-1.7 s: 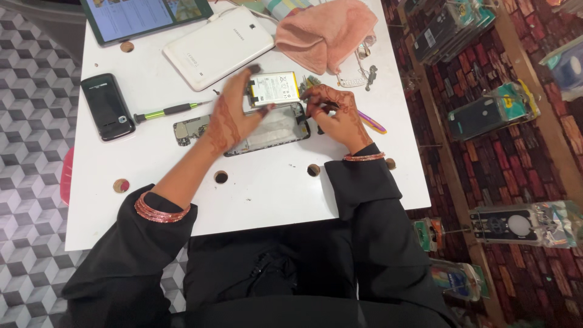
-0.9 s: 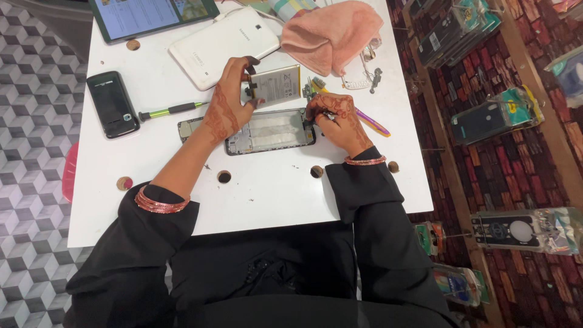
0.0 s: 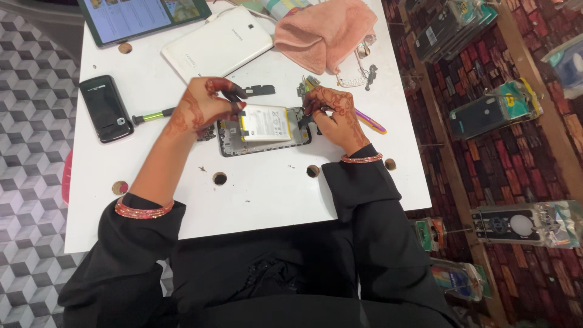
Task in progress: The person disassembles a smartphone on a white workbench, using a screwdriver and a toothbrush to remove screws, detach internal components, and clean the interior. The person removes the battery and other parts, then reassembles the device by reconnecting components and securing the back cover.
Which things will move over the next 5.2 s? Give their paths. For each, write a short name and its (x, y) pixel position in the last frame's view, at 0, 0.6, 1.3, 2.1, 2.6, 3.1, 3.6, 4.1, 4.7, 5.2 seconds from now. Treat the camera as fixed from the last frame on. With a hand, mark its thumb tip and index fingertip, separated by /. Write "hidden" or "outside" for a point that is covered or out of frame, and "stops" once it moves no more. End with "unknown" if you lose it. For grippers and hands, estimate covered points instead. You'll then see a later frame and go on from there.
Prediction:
white phone battery with yellow edges: (266, 124) (275, 128) (272, 128) (273, 134) stops
phone motherboard with metal shields: (205, 133) (205, 133) (200, 133) (196, 132) (193, 133) (212, 108) (262, 102) (236, 107) (246, 100) (252, 102)
left hand: (243, 106)/(241, 95) (252, 110)/(241, 99) (221, 91)/(224, 86) (199, 143)/(192, 113) (195, 153)/(182, 114) (214, 117)/(204, 95) (258, 97)/(252, 88) (259, 93)/(256, 87) (258, 95)/(256, 88) (266, 112)/(264, 92)
right hand: (321, 112)/(306, 105) (310, 112)/(305, 92) (289, 127)/(288, 109) (312, 105)/(293, 99) (313, 107)/(297, 102) (319, 91)/(328, 67) (274, 108)/(272, 97) (279, 110)/(275, 108) (283, 112)/(276, 113) (281, 118)/(276, 116)

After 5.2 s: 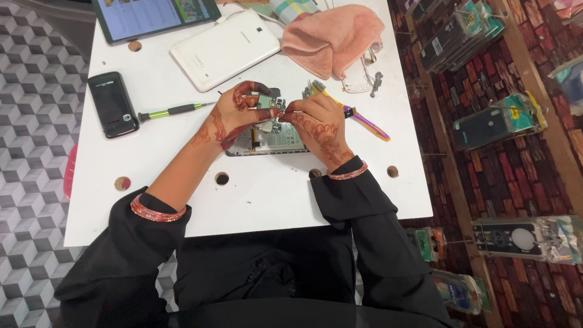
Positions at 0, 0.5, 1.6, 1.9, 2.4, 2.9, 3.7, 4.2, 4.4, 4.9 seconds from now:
phone motherboard with metal shields: (271, 113) (270, 115) (273, 119) (278, 124) (279, 123) (274, 114) (277, 106) (238, 98) (227, 121) (234, 132)
left hand: (274, 115)/(272, 95) (270, 123)/(277, 98) (270, 115)/(269, 113) (263, 110)/(268, 116) (265, 125)/(270, 116) (267, 119)/(271, 110) (273, 116)/(275, 99) (234, 106)/(234, 85) (218, 125)/(223, 104) (220, 136)/(232, 112)
right hand: (288, 121)/(284, 119) (283, 126)/(280, 119) (277, 126)/(285, 116) (276, 131)/(283, 120) (278, 127)/(285, 121) (281, 125)/(284, 114) (288, 127)/(281, 115) (272, 122)/(271, 96) (258, 128)/(247, 103) (258, 125)/(250, 107)

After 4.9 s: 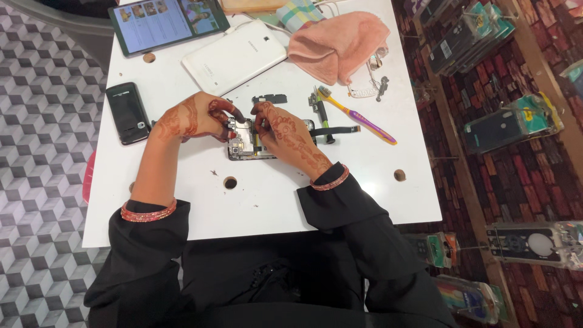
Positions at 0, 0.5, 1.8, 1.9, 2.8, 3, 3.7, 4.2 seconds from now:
open smartphone chassis: (264, 143) (264, 143) (255, 146) (253, 146) (250, 146) (253, 146) (258, 139) (257, 140)
black ribbon flex cable: (335, 130) (335, 130) (335, 130) (335, 130) (335, 130) (335, 130) (290, 130) (256, 130)
left hand: (226, 141)/(238, 119) (235, 139)/(232, 119) (243, 134)/(237, 118) (243, 135)/(236, 117) (243, 132)/(234, 114) stops
right hand: (262, 131)/(254, 114) (260, 132)/(255, 115) (257, 136)/(249, 129) (257, 137)/(250, 128) (261, 139)/(247, 127) (255, 145)/(243, 133) (315, 97)/(295, 96) (264, 140)/(253, 133)

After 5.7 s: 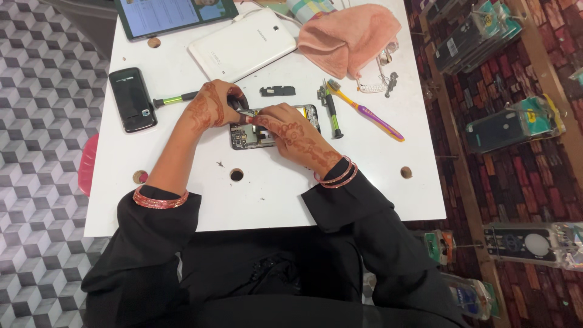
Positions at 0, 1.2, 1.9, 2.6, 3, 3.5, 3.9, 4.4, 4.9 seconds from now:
open smartphone chassis: (271, 128) (272, 127) (273, 127) (265, 138) stops
black plastic speaker module: (278, 90) (278, 90) (278, 90) (278, 89) (289, 94) (318, 84) (303, 125) (301, 128) (302, 134)
black ribbon flex cable: (261, 128) hidden hidden (280, 132) stops
left hand: (248, 123)/(240, 105) (249, 123)/(239, 105) (248, 122)/(240, 107) (242, 136)/(238, 110) (255, 149)/(251, 113) (264, 162)/(272, 111) (262, 161)/(270, 111) (271, 161)/(275, 106) (296, 158)/(303, 117)
right hand: (275, 131)/(251, 121) (257, 148)/(255, 132) (255, 150)/(259, 138) (292, 103)/(282, 92) (296, 107)/(293, 73) (319, 84)/(325, 62) (304, 114)/(303, 102) (303, 103)/(303, 93) (325, 100)/(321, 78)

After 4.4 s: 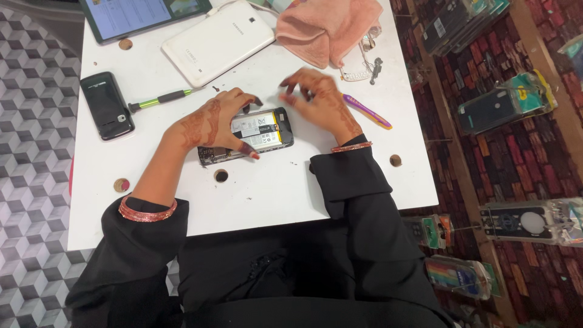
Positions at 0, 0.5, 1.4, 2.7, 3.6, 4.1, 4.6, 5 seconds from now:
black plastic speaker module: (283, 126) (285, 131) (246, 114) (244, 106) stops
small charging circuit board: hidden (304, 86) (295, 81) (282, 118) stops
left hand: (254, 161)/(255, 105) (280, 157)/(284, 114) (254, 91)/(257, 82) (272, 114)/(264, 106) stops
right hand: (283, 100)/(282, 89) (307, 95)/(301, 73) (298, 86)/(295, 80) (290, 117)/(283, 106) (288, 119)/(284, 106) (287, 129)/(281, 111) (288, 129)/(279, 113) (294, 128)/(281, 110)

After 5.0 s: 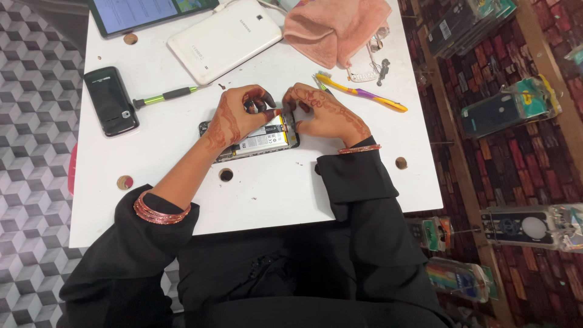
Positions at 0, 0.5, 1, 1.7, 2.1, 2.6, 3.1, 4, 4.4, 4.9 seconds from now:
black plastic speaker module: (252, 107) (253, 108) (254, 108) (254, 108) (263, 118) (263, 118) (264, 119) (257, 111) stops
left hand: (276, 116)/(269, 106) (278, 116)/(270, 107) (277, 115)/(269, 108) (276, 117)/(270, 109) (281, 130)/(276, 116) (281, 130)/(278, 116) (284, 131)/(277, 118) (279, 123)/(276, 112) stops
right hand: (299, 127)/(286, 109) (300, 123)/(293, 110) (304, 122)/(291, 109) (299, 137)/(299, 120) (300, 139)/(302, 122) (300, 139)/(303, 119) (301, 137)/(302, 120) (292, 112)/(291, 107) (292, 106)/(290, 100) (297, 104)/(291, 99)

